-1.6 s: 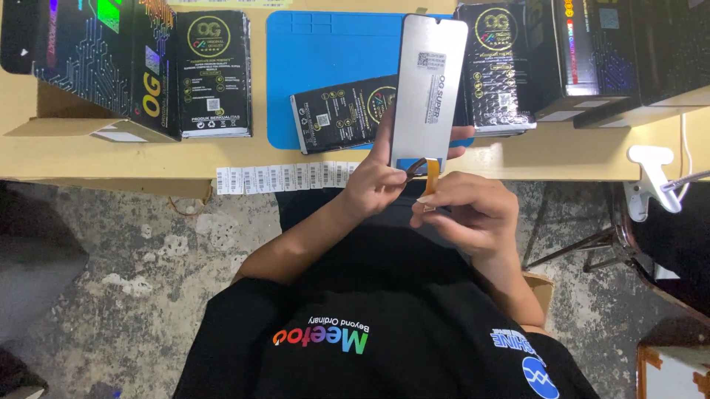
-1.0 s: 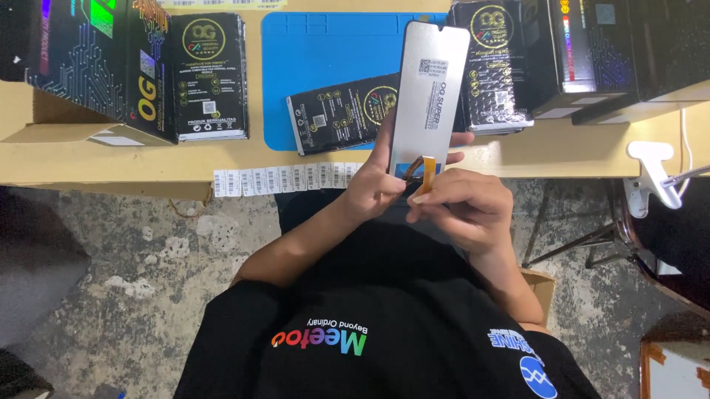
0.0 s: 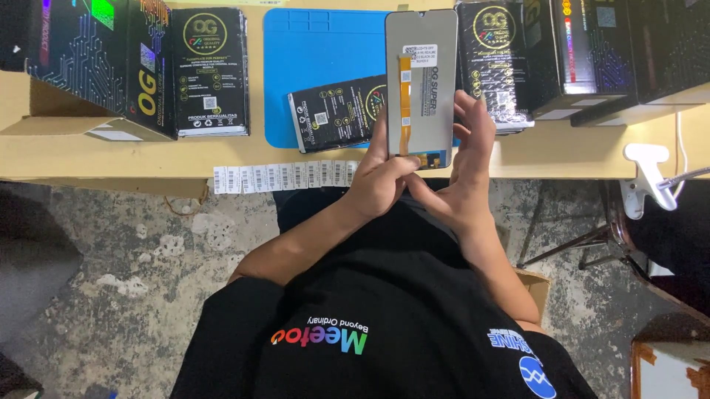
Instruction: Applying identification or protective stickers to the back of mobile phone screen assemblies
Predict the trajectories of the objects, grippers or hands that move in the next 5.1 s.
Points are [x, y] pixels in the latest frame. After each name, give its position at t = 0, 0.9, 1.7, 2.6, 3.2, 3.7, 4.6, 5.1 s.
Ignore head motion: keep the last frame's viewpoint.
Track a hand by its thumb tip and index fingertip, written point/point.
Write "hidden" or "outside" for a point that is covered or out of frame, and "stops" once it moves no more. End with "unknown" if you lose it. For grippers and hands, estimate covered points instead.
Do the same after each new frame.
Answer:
phone screen assembly: [420, 89] [418, 86] [419, 87] [481, 99] [482, 116] [493, 148] [462, 108] [402, 73]
clear protective film with gold logo: hidden hidden hidden [481, 99] [482, 116] [493, 148] [452, 127] [410, 193]
left hand: [411, 154]/[400, 92] [413, 158]/[399, 90] [410, 162]/[396, 95] [425, 159]/[449, 110] [420, 179]/[429, 141] [439, 196]/[445, 197] [438, 184]/[437, 174] [404, 148]/[400, 133]
right hand: [402, 167]/[489, 102] [432, 164]/[488, 105] [434, 165]/[480, 108] [443, 173]/[454, 123] [478, 158]/[478, 123] [574, 121]/[575, 120] [453, 140]/[452, 143] [446, 257]/[441, 258]

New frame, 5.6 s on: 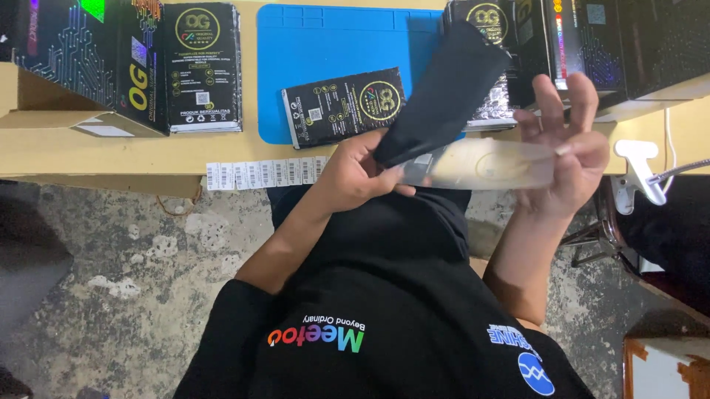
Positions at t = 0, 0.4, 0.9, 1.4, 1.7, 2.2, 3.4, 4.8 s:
phone screen assembly: [442, 98] [455, 119] [450, 97] [432, 90] [436, 96] [436, 99] [440, 119] [438, 144]
clear protective film with gold logo: [475, 164] [468, 162] [451, 155] [437, 157] [435, 167] [424, 169] [440, 123] [438, 138]
left hand: [409, 171]/[419, 150] [409, 186]/[421, 131] [381, 140]/[379, 91] [358, 124]/[347, 77] [357, 131]/[348, 85] [350, 122]/[342, 73] [359, 131]/[361, 76] [363, 132]/[385, 124]
right hand: [561, 153]/[555, 157] [553, 146]/[550, 151] [534, 158]/[533, 163] [508, 155]/[504, 160] [508, 168]/[503, 168] [507, 176]/[500, 174] [516, 140]/[515, 152] [526, 133]/[520, 137]

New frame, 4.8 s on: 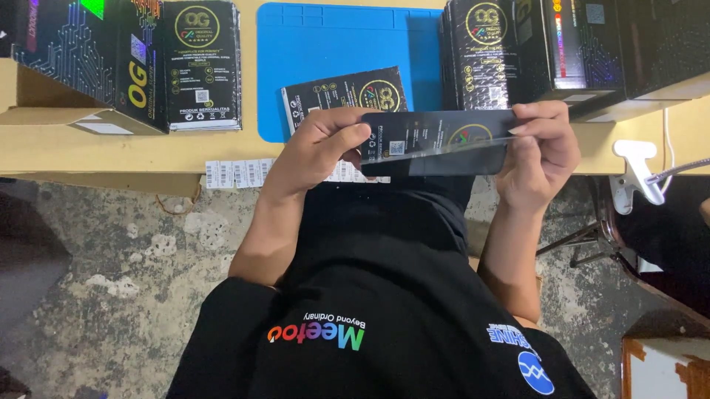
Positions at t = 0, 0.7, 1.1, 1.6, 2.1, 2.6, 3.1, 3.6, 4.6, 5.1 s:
phone screen assembly: [436, 143] [440, 142] [440, 144] [441, 146] [445, 145] [443, 157] [436, 150] [419, 92] [452, 75] [455, 83]
clear protective film with gold logo: [436, 136] [443, 132] [443, 134] [444, 136] [450, 138] [454, 154] [450, 149] [421, 92] [452, 75] [455, 83]
left hand: [362, 130]/[383, 123] [372, 133]/[383, 130] [371, 133]/[385, 131] [374, 136]/[389, 135] [374, 137]/[390, 134] [386, 144]/[368, 170] [378, 138]/[395, 144] [357, 116]/[359, 101] [400, 140]/[392, 116] [408, 148]/[399, 126]
right hand: [524, 131]/[518, 135] [526, 130]/[525, 135] [528, 131]/[529, 136] [530, 132]/[530, 139] [534, 133]/[534, 141] [550, 151]/[543, 155] [546, 159]/[538, 164] [555, 120]/[549, 126] [427, 187]/[418, 131] [538, 134]/[543, 112]

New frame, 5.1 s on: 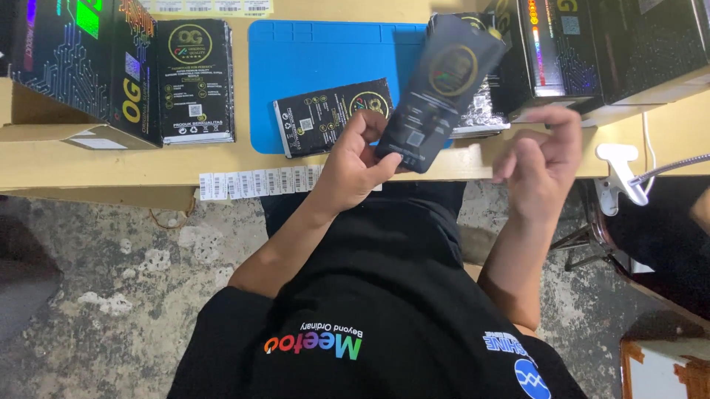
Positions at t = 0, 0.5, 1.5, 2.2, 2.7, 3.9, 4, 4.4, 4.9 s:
phone screen assembly: [442, 93] [423, 79] [419, 81] [415, 86] [413, 78] [450, 113] [451, 116] [447, 106] [328, 67]
clear protective film with gold logo: [442, 93] [423, 79] [419, 81] [415, 86] [413, 78] [450, 113] [451, 116] [447, 106] hidden
left hand: [398, 156]/[389, 135] [398, 152]/[391, 116] [372, 128]/[395, 122] [400, 151]/[405, 125] [402, 141]/[409, 117] [423, 167]/[434, 139] [422, 167]/[433, 141] [424, 166]/[424, 116] [340, 123]/[348, 91]
right hand: [523, 140]/[526, 119] [410, 159]/[413, 124] [409, 161]/[408, 126] [427, 141]/[421, 133] [458, 128]/[428, 118] [485, 123]/[453, 111] [464, 144]/[452, 127] [438, 142]/[437, 119] [402, 178]/[387, 146]

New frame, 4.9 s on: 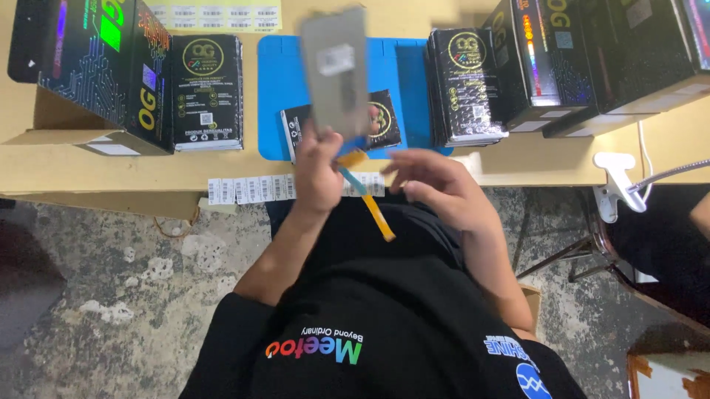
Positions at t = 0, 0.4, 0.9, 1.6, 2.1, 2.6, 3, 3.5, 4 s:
phone screen assembly: [336, 80] [279, 61] [296, 69] [313, 69] [316, 64] [328, 70] [366, 92] [450, 149] [455, 156]
white barcode sticker: [378, 184] [378, 184] [378, 184] [378, 183] [377, 179] [379, 180] [406, 191] [448, 161] [451, 162]
left hand: [347, 132]/[354, 103] [310, 154]/[281, 68] [319, 164]/[310, 82] [325, 161]/[322, 83] [326, 160]/[324, 83] [334, 165]/[336, 83] [353, 177]/[361, 99] [399, 210]/[432, 152] [407, 210]/[443, 150]
right hand: [406, 184]/[391, 154] [405, 200]/[383, 187] [404, 193]/[381, 194] [412, 198]/[385, 189] [416, 190]/[385, 188] [425, 192]/[388, 188] [460, 217]/[417, 203] [436, 155]/[465, 132] [438, 157]/[471, 132]

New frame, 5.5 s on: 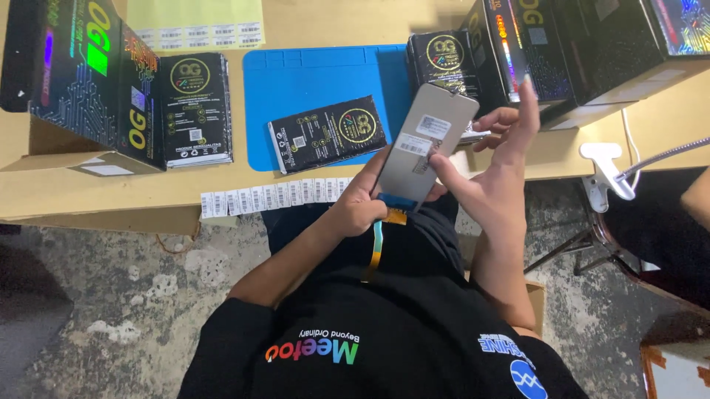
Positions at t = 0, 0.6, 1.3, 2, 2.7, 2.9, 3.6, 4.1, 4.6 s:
phone screen assembly: [424, 146] [347, 91] [363, 99] [446, 106] [539, 103] [529, 108] [505, 112] [486, 128] [439, 149]
clear protective film with gold logo: hidden hidden hidden [446, 106] [539, 103] [529, 108] [505, 112] [486, 128] [467, 140]
black OG bubble pouch: [327, 134] [327, 134] [327, 134] [327, 134] [331, 139] [333, 143] [375, 160] [399, 158] [406, 157]
white barcode sticker: [414, 145] [338, 96] [355, 103] hidden hidden hidden hidden hidden hidden
left hand: [386, 209]/[402, 143] [355, 173]/[335, 97] [374, 185]/[352, 105] [405, 155]/[427, 111] [353, 168]/[341, 103] [355, 176]/[350, 100] [394, 194]/[392, 118] [415, 195]/[408, 112] [420, 194]/[409, 115]
right hand: [440, 153]/[525, 83] [400, 221]/[413, 194] [447, 219]/[423, 177] [416, 151]/[420, 124] [525, 129]/[531, 111] [514, 140]/[519, 120] [481, 143]/[488, 113] [477, 157]/[468, 131] [455, 168]/[448, 133]

